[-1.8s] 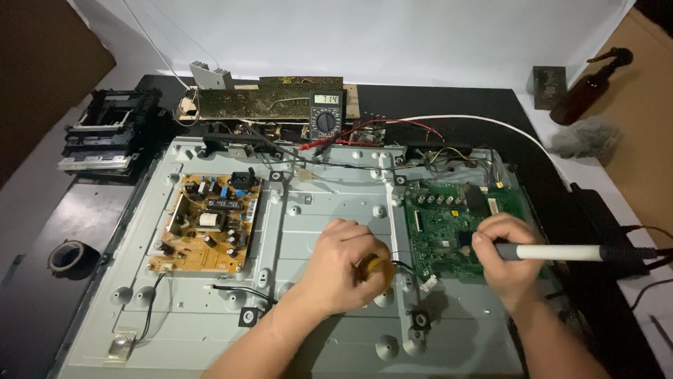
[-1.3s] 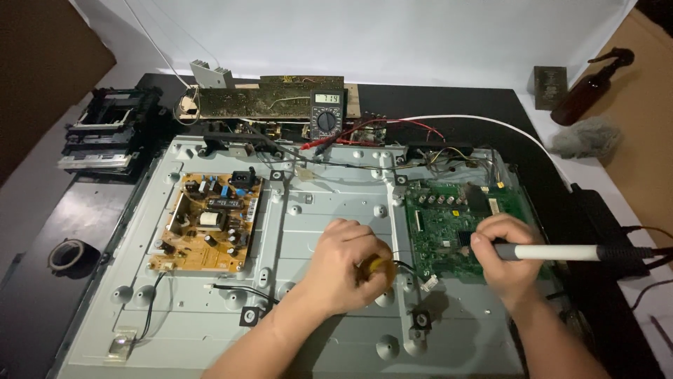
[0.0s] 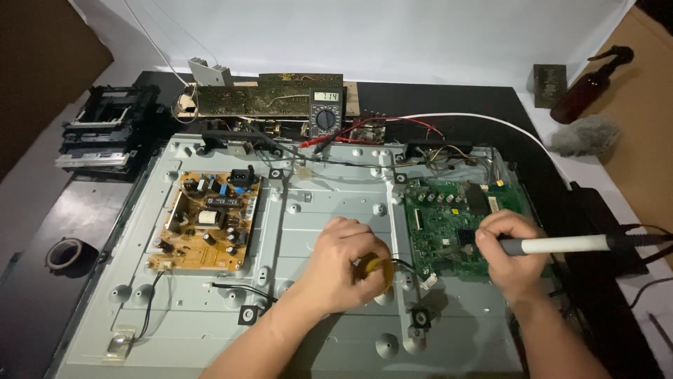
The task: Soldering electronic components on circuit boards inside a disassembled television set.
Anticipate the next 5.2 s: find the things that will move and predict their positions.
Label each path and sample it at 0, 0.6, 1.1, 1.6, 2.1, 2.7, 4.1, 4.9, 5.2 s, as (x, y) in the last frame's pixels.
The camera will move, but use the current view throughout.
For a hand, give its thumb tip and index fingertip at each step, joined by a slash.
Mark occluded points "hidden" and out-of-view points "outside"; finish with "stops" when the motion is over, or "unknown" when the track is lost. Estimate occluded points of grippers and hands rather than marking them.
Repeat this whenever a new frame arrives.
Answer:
white-handled soldering iron: (550, 245) (545, 244) (547, 244) (545, 244) (544, 244) (555, 241) (565, 243) stops
right hand: (479, 229)/(485, 245) (476, 232)/(482, 247) (476, 230)/(484, 245) (476, 231)/(481, 246) (475, 231)/(483, 246) (483, 231)/(490, 246) (494, 226)/(500, 240) stops

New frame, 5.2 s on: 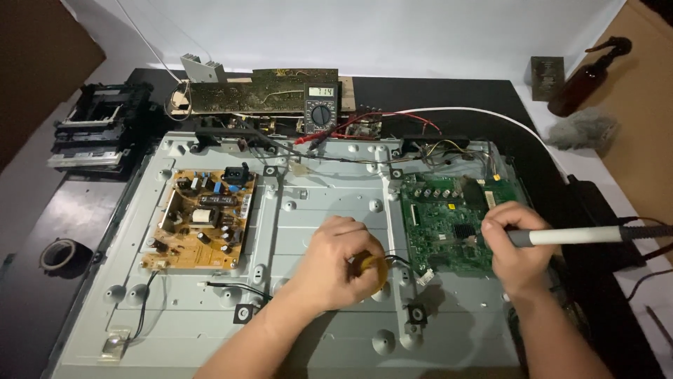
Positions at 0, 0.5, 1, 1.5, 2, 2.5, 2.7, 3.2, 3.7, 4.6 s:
left hand: (371, 271)/(376, 263) (371, 268)/(379, 263) (368, 260)/(374, 253) (374, 265)/(378, 263) (364, 259)/(369, 257) (368, 264)/(372, 261) (367, 260)/(375, 260) (362, 264)/(371, 263) (367, 267)/(370, 265) (368, 263)/(372, 267)
right hand: (487, 222)/(495, 236) (484, 222)/(491, 237) (479, 224)/(486, 238) stops

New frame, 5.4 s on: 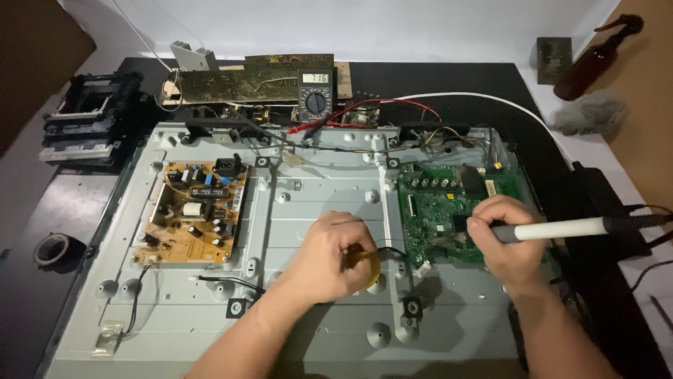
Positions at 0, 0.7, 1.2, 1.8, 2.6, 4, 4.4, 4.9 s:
white-handled soldering iron: (544, 230) (540, 230) (539, 231) (540, 231) (536, 245) (539, 244) (530, 244) (526, 227)
right hand: (470, 209)/(478, 235) (468, 210)/(476, 234) (467, 210)/(474, 236) (467, 210)/(475, 235) (459, 217)/(470, 244) (458, 224)/(465, 245) (453, 226)/(458, 246) (454, 221)/(465, 231)

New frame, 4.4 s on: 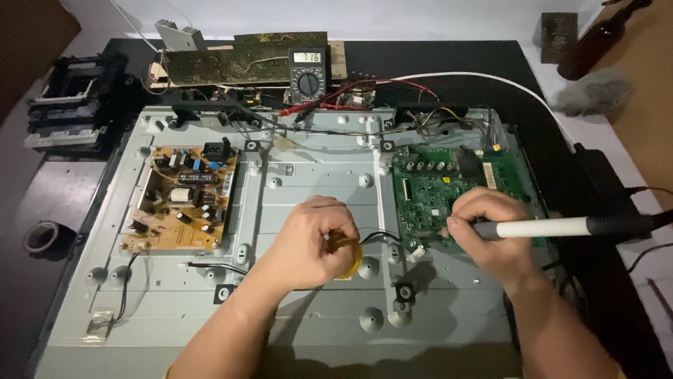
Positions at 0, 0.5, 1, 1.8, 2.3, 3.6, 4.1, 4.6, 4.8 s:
white-handled soldering iron: (527, 228) (524, 211) (530, 231) (541, 263) (553, 325) hidden hidden (374, 209) (335, 170)
yellow solder wire spool: (345, 257) (346, 255) (398, 247) (377, 262) (374, 267) outside outside outside (22, 334)
left hand: (346, 240)/(348, 250) (347, 241)/(355, 241) (397, 236)/(406, 222) (385, 258)/(395, 235) (375, 257)/(388, 243) outside outside outside/(46, 368) (13, 316)/(38, 302)
right hand: (448, 211)/(453, 231) (450, 205)/(461, 216) (515, 170)/(505, 159) (492, 269)/(493, 274) (503, 286)/(496, 288) (522, 310)/(506, 300) unknown

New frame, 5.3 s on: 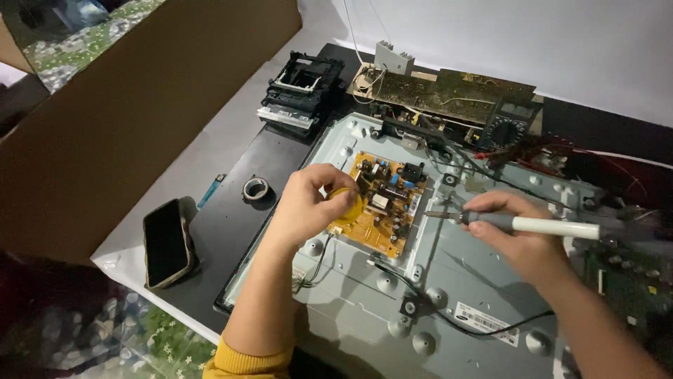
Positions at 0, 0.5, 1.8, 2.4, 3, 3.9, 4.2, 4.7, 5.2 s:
white-handled soldering iron: (540, 226) (553, 211) (561, 208) (519, 216) (503, 220) stops
yellow solder wire spool: (345, 205) (344, 214) (335, 237) (339, 232) (339, 230) (340, 230) stops
left hand: (348, 197)/(356, 197) (346, 204)/(352, 201) (334, 223)/(343, 224) (341, 219)/(344, 220) (344, 216)/(346, 215) (345, 217)/(347, 213) (346, 216)/(348, 212) (349, 215)/(351, 213) (351, 215)/(353, 213)
right hand: (472, 226)/(471, 213) (475, 210)/(474, 198) (483, 213)/(480, 206) (455, 215)/(457, 209) (444, 222)/(448, 212) stops

